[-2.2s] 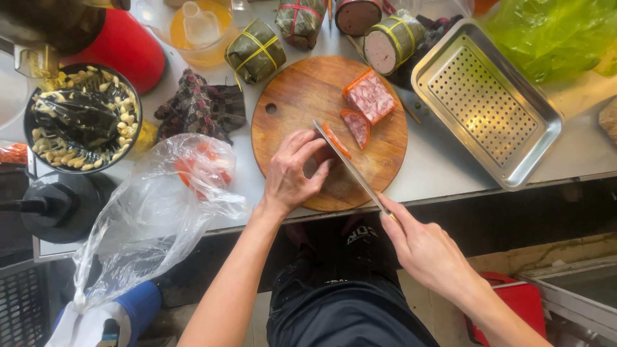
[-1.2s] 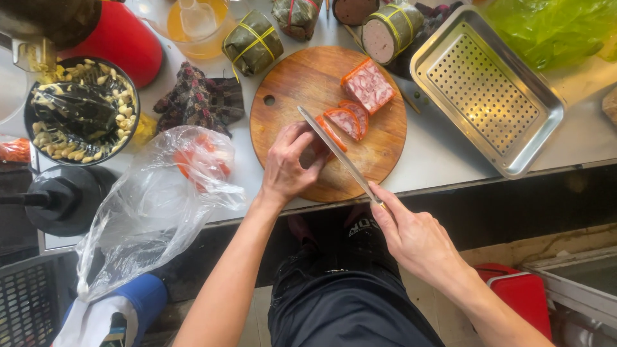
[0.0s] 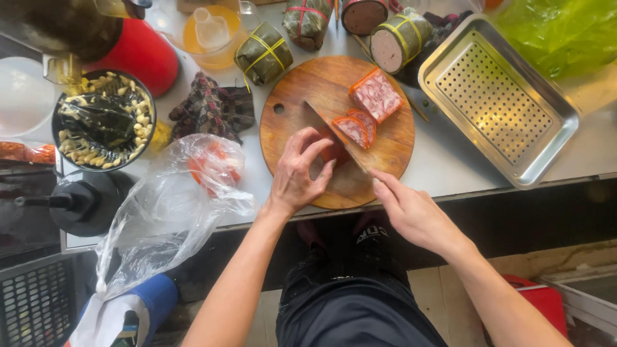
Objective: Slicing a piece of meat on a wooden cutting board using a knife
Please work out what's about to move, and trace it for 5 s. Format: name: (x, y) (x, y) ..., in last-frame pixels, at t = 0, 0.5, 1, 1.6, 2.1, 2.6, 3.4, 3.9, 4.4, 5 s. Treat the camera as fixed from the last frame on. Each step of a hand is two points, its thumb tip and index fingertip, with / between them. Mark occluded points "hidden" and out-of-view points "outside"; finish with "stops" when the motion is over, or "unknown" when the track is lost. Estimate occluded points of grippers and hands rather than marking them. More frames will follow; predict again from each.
kitchen knife with wooden handle: (352, 151) (372, 156) (342, 166) (335, 154) (356, 173) (362, 151) (333, 153) (362, 181) (358, 176) (348, 171)
orange-skinned piece of meat: (331, 149) (330, 148) (328, 153) (328, 151) (329, 150) (332, 150) (324, 153) (335, 162) (331, 157) (327, 158)
right hand: (379, 186)/(367, 173) (397, 186)/(377, 185) (370, 210)/(366, 192) (365, 194)/(356, 179) (380, 208)/(370, 192) (390, 189)/(371, 192) (364, 193)/(356, 177) (382, 215)/(375, 196) (379, 221)/(364, 206) (375, 213)/(367, 190)

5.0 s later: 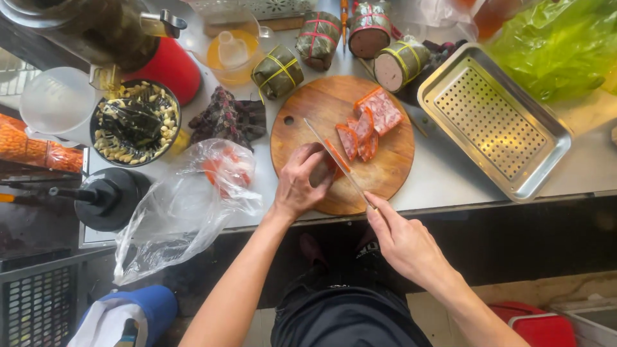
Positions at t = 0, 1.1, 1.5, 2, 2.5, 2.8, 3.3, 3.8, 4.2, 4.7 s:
kitchen knife with wooden handle: (347, 174) (357, 185) (367, 158) (344, 173) (337, 163) (336, 158) (342, 167) (340, 166) (348, 181) (347, 175)
right hand: (371, 213)/(365, 195) (380, 215)/(372, 205) (386, 194)/(369, 196) (368, 212)/(362, 200) (362, 202)/(354, 192) (358, 191)/(350, 182) (364, 192)/(356, 185) (366, 203)/(359, 192) (372, 218)/(364, 202) (366, 206)/(357, 197)

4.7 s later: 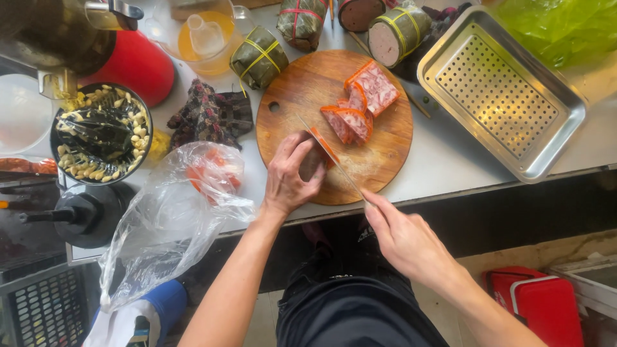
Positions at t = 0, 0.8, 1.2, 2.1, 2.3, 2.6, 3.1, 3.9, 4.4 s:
kitchen knife with wooden handle: (343, 172) (360, 147) (356, 152) (358, 142) (342, 159) (334, 170) (332, 169) (341, 179) (328, 156)
left hand: (322, 162)/(316, 143) (321, 160)/(316, 142) (323, 161)/(316, 143) (337, 144)/(335, 129) (323, 156)/(318, 141) (321, 162)/(316, 144) stops
right hand: (366, 206)/(356, 193) (386, 185)/(369, 180) (380, 185)/(359, 187) (374, 182)/(372, 160) (364, 202)/(359, 179) (355, 215)/(348, 191) (355, 214)/(347, 192) (358, 214)/(350, 195) (351, 197)/(342, 183)

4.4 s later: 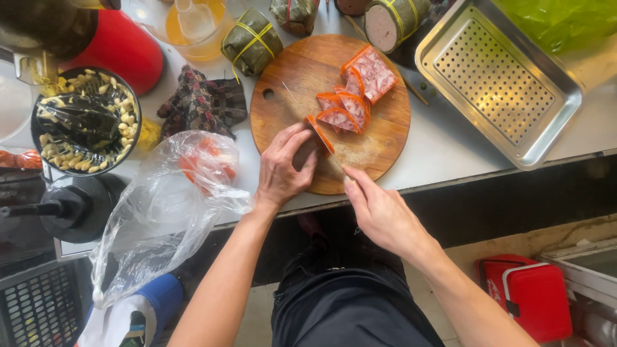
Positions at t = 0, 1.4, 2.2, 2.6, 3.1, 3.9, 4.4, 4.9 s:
kitchen knife with wooden handle: (326, 144) (326, 147) (333, 157) (327, 151) (317, 139) (326, 151) (310, 128) (338, 171)
right hand: (350, 185)/(341, 171) (354, 193)/(346, 179) (360, 205)/(349, 188) (354, 195)/(344, 178) (343, 182)/(335, 168) (353, 195)/(345, 182) (333, 166)/(328, 158) (362, 214)/(355, 198)

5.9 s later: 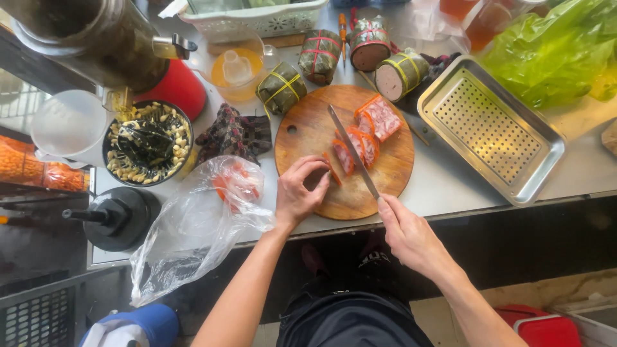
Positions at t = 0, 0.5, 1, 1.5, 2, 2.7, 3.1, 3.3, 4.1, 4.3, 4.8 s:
kitchen knife with wooden handle: (360, 164) (413, 219) (377, 212) (460, 186) (513, 156) (477, 162) (390, 168) (374, 187) (370, 184) (368, 180) (377, 190)
marbled pink block of meat: (380, 118) (380, 118) (380, 118) (380, 118) (380, 118) (371, 125) (347, 168) (345, 169) (350, 165) stops
bunch of orange-edged meat slices: (356, 147) (356, 148) (356, 143) (455, 116) (467, 89) (452, 100) stops
left hand: (329, 172)/(329, 168) (346, 145)/(338, 140) (359, 150)/(357, 123) (457, 118)/(459, 94) (460, 113)/(464, 82) (380, 143)/(371, 103) (361, 188)/(349, 152) (358, 186)/(346, 166) (357, 185)/(347, 160) stops
right hand: (383, 206)/(371, 203) (429, 250)/(416, 250) (390, 234)/(380, 234) (471, 211)/(457, 219) (524, 184)/(503, 182) (486, 199)/(468, 189) (408, 222)/(408, 188) (397, 226)/(392, 202) (393, 222)/(388, 203) (394, 221)/(387, 202) (399, 226)/(394, 208)

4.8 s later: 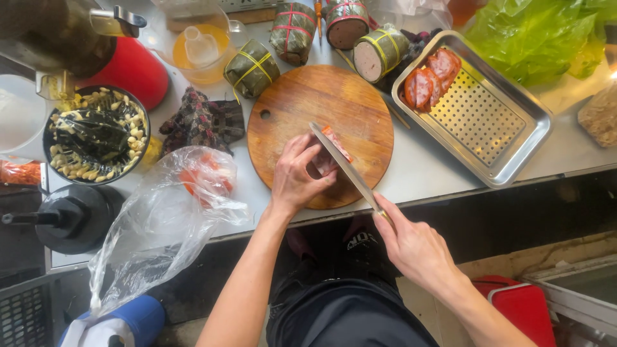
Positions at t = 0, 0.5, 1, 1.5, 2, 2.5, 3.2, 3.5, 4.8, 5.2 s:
kitchen knife with wooden handle: (355, 178) (359, 161) (350, 180) (353, 182) (349, 171) (342, 168) (343, 171) (330, 154) stops
right hand: (378, 216)/(373, 196) (380, 197)/(375, 181) (377, 223)/(371, 202) (375, 216)/(370, 198) (372, 206)/(366, 190) (370, 204)/(364, 188) (368, 208)/(361, 193) (357, 188)/(351, 177) stops

